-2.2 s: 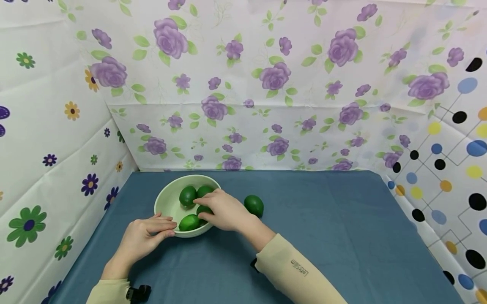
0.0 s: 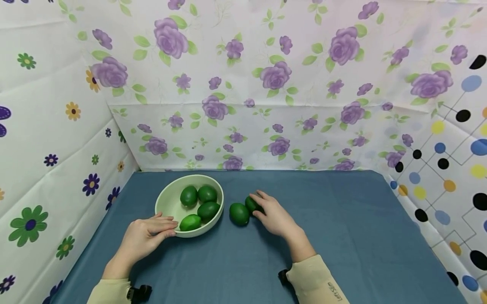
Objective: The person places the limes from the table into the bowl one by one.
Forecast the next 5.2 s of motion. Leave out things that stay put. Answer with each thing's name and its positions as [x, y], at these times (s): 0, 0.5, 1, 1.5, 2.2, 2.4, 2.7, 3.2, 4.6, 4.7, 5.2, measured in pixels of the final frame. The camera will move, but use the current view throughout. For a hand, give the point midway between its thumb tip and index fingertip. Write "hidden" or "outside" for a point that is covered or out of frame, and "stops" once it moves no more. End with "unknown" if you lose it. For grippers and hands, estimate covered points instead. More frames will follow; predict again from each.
dark green lime: [253, 204] [254, 205] [254, 205] [256, 205] [256, 207] [258, 207] [260, 206] [262, 204] [260, 195] stops
right hand: [248, 202] [247, 202] [247, 203] [248, 202] [249, 202] [251, 202] [254, 202] [255, 199] [255, 192] stops

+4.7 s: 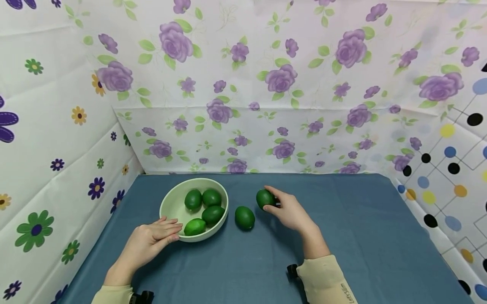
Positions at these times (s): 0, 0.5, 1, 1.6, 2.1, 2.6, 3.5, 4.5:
dark green lime: [266, 199] [265, 199] [260, 199] [241, 198] [226, 197] [213, 199] [190, 209] [181, 210]
right hand: [260, 195] [260, 195] [254, 196] [237, 194] [221, 194] [208, 196] [186, 206] [176, 207]

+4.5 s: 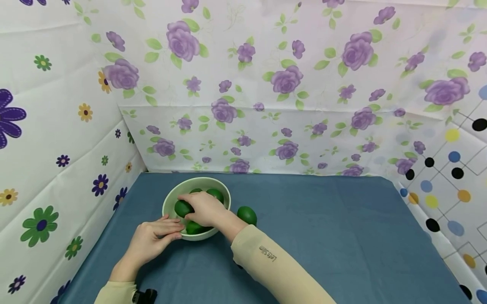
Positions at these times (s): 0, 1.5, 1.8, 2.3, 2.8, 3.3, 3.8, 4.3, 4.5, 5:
right hand: [179, 206] [177, 213] [176, 214] [192, 206] [238, 205] [266, 205] [267, 214] [260, 215] [258, 219] [253, 221]

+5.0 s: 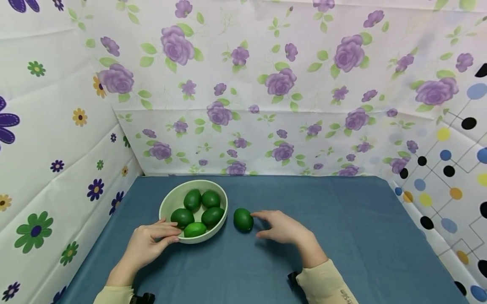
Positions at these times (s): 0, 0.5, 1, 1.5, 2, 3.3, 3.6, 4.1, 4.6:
dark green lime: [243, 220] [243, 220] [242, 219] [242, 218] [242, 218] [247, 214] [248, 212] [247, 208] [242, 202]
right hand: [250, 223] [243, 217] [235, 215] [235, 213] [236, 214] [239, 210] [241, 208] [240, 205] [235, 199]

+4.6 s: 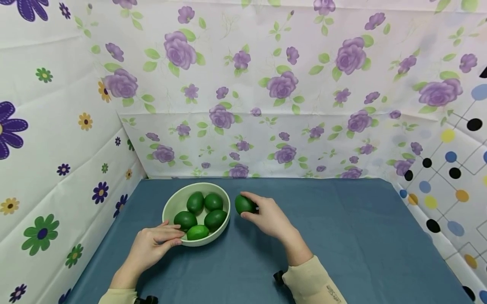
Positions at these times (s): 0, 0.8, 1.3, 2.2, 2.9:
dark green lime: [244, 204] [231, 199] [216, 203] [199, 208] [196, 208]
right hand: [238, 201] [224, 197] [210, 201] [195, 206] [189, 207]

